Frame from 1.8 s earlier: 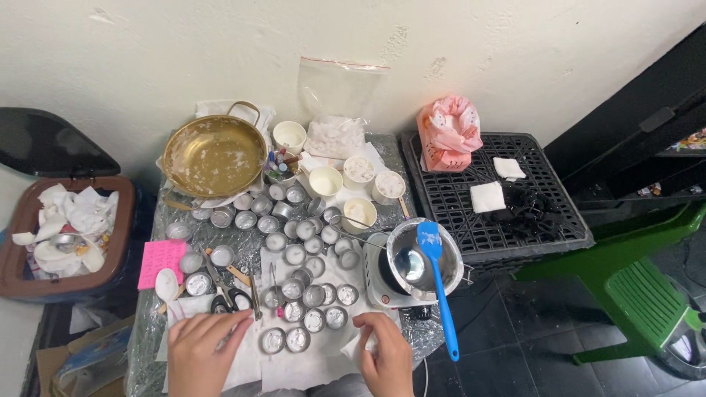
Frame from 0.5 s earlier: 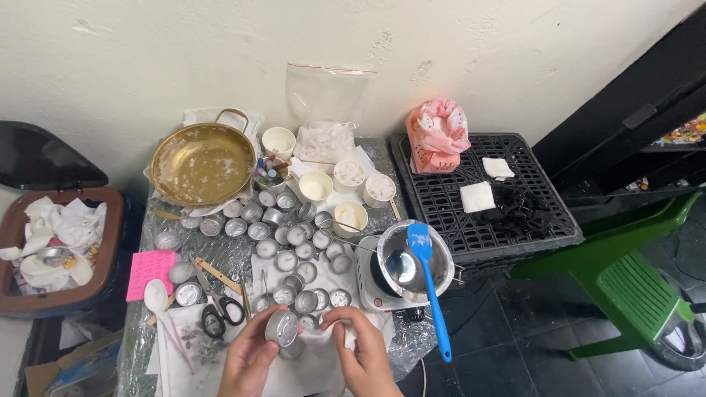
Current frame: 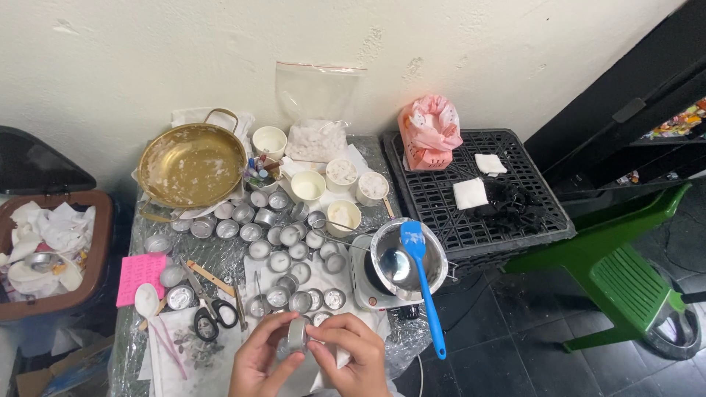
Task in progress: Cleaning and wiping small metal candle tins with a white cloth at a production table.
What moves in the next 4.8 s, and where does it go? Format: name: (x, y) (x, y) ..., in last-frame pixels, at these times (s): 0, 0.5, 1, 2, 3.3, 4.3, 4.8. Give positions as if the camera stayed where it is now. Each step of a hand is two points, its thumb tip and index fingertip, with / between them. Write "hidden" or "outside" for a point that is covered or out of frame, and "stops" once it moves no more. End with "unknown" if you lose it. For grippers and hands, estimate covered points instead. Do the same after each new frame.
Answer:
white wiping cloth: (338, 358) (338, 362) (351, 355) (403, 309) (349, 373) (359, 368) (405, 323)
right hand: (310, 346)/(310, 327) (313, 347)/(321, 337) (336, 336)/(341, 331) (406, 272)/(418, 255) (328, 345)/(326, 336) (338, 344)/(336, 342) (403, 285)/(413, 267)

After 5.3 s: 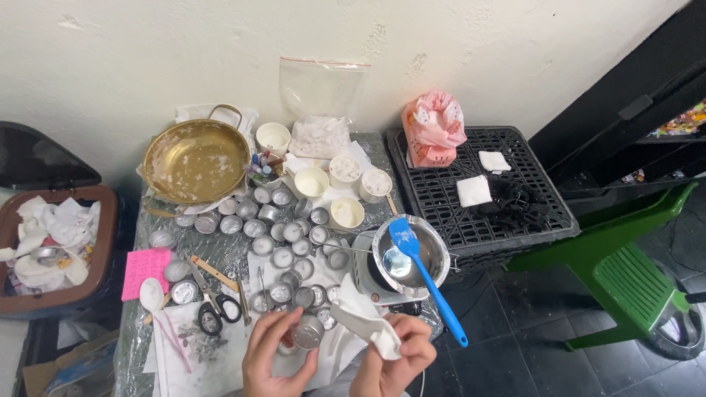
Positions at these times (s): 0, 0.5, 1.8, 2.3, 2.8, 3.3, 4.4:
white wiping cloth: (364, 318) (363, 345) (339, 352) (354, 337) hidden hidden (359, 379)
small metal candle tin: (307, 332) (312, 336) (307, 334) (297, 332) (211, 340) (223, 337) (283, 336)
thin metal pick with pink handle: (261, 287) (261, 287) (261, 287) (261, 287) (261, 287) (260, 282) (314, 352)
left hand: (313, 350)/(297, 312) (313, 354)/(301, 322) (306, 358)/(300, 331) (292, 353)/(286, 319) (222, 344)/(208, 345) (217, 346)/(228, 337) (295, 357)/(286, 341)
right hand: (365, 333)/(394, 339) (349, 331)/(344, 327) (320, 348)/(320, 343) (348, 314)/(344, 314) (272, 317)/(279, 302) (269, 302)/(271, 296) (336, 361)/(324, 346)

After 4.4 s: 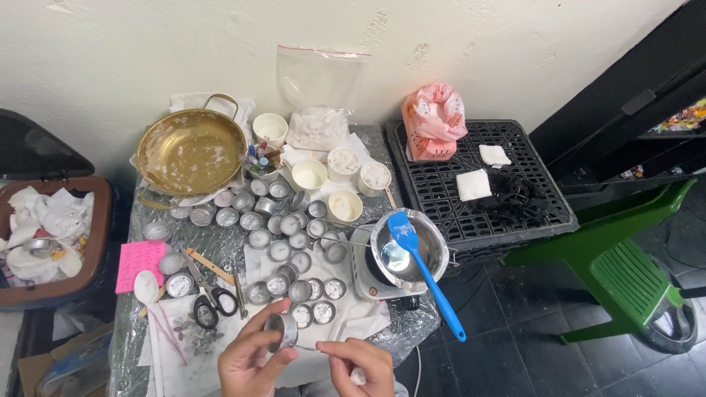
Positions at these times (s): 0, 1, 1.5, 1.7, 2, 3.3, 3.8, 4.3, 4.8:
white wiping cloth: (357, 376) (365, 381) (363, 392) (364, 387) (368, 383) (360, 394) (373, 388) (380, 378) (394, 377)
small metal candle tin: (281, 332) (290, 340) (288, 350) (288, 352) (289, 348) (289, 358) (296, 378) (292, 347) (286, 332)
thin metal pick with pink handle: (312, 348) (317, 358) (318, 367) (318, 367) (319, 362) (318, 373) (339, 359) (345, 346) (409, 309)
left hand: (293, 353)/(284, 337) (297, 363)/(290, 363) (299, 368)/(283, 373) (299, 368)/(288, 369) (301, 366)/(296, 357) (301, 373)/(294, 373) (309, 393)/(298, 385) (291, 370)/(301, 346) (285, 344)/(279, 344)
right hand: (334, 358)/(323, 342) (339, 362)/(330, 351) (339, 366)/(331, 358) (338, 367)/(331, 359) (340, 365)/(332, 356) (336, 367)/(332, 366) (351, 359)/(348, 355) (362, 351)/(362, 345) (410, 318)/(412, 305)

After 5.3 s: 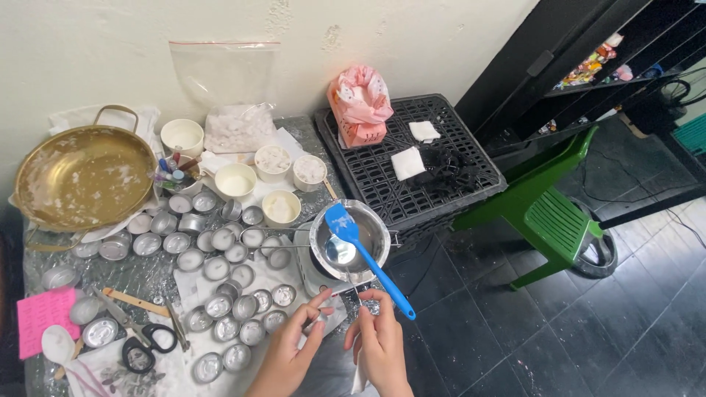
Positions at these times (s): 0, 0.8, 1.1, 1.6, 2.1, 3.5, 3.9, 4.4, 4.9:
white wiping cloth: (361, 373) (370, 380) (364, 375) (377, 382) hidden (294, 358) (299, 348) (312, 337) (288, 355)
small metal candle tin: (314, 323) (331, 309) (333, 316) (336, 312) (275, 333) (244, 359) (255, 355) (269, 369) (272, 371)
thin metal pick with pink handle: (357, 296) (366, 298) (359, 295) (363, 298) (323, 326) (149, 326) stops
left hand: (321, 324)/(320, 326) (328, 309)/(338, 311) (330, 313)/(338, 313) (336, 314)/(347, 301) (273, 344)/(275, 342) (248, 371)/(240, 377) (269, 364)/(243, 353) (292, 372)/(267, 347) (284, 378)/(263, 338)
right hand: (364, 309)/(360, 297) (376, 317)/(369, 306) (368, 311)/(362, 301) (377, 315)/(370, 310) (336, 341)/(329, 331) (261, 358)/(262, 353) (268, 350)/(275, 347) (319, 329)/(335, 297) (294, 363)/(293, 351)

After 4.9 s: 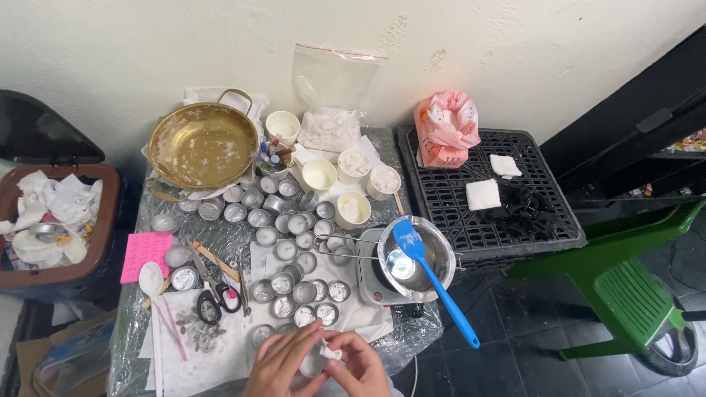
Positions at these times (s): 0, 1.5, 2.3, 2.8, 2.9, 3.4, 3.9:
white wiping cloth: (329, 352) (332, 330) (332, 372) (353, 345) (348, 335) (371, 347) (366, 338)
small metal candle tin: (312, 362) (316, 351) (311, 343) (340, 317) (333, 312) (332, 304) (332, 304)
small metal candle tin: (178, 256) (178, 256) (178, 256) (178, 256) (178, 256) (180, 258) (278, 312)
left hand: (323, 372)/(314, 328) (320, 367)/(305, 319) (318, 363)/(301, 329) (304, 351)/(283, 309) (279, 336)/(259, 305) (198, 269)/(185, 259) (285, 327)/(256, 306)
right hand: (333, 361)/(335, 349) (341, 344)/(332, 327) (317, 376)/(317, 360) (340, 344)/(339, 328) (342, 336)/(342, 313) (356, 343)/(357, 324) (364, 353)/(366, 318)

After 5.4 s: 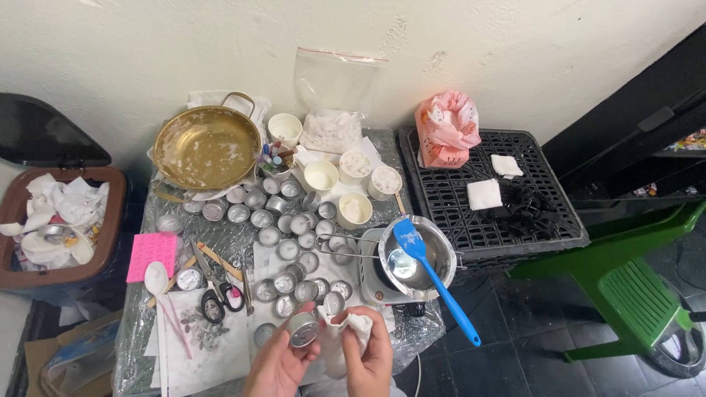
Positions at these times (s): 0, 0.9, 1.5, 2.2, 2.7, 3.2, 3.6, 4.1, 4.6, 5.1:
white wiping cloth: (344, 334) (333, 354) (315, 338) (344, 340) (343, 343) (342, 347) (346, 341) (346, 358) (339, 362) (405, 333)
small metal candle tin: (302, 330) (315, 348) (301, 349) (310, 295) (308, 292) (308, 292) (308, 292) (308, 292) (308, 292) hidden
small metal candle tin: (189, 279) (189, 279) (189, 279) (189, 279) (189, 279) (191, 286) (254, 306) (294, 322) (302, 323) (388, 289)
left hand: (282, 332)/(307, 309) (324, 365)/(317, 325) (315, 358)/(302, 319) (320, 309)/(306, 276) (188, 288)/(175, 277) (197, 297)/(186, 293) (246, 321)/(245, 288) (281, 331)/(291, 302) (283, 327)/(303, 307) (367, 296)/(374, 271)
right hand: (344, 332)/(350, 313) (337, 348)/(321, 323) (321, 357)/(313, 334) (350, 341)/(342, 332) (350, 345)/(340, 335) (350, 349)/(339, 339) (351, 341)/(339, 335) (324, 354)/(331, 349) (313, 355)/(320, 344) (381, 308)/(391, 302)

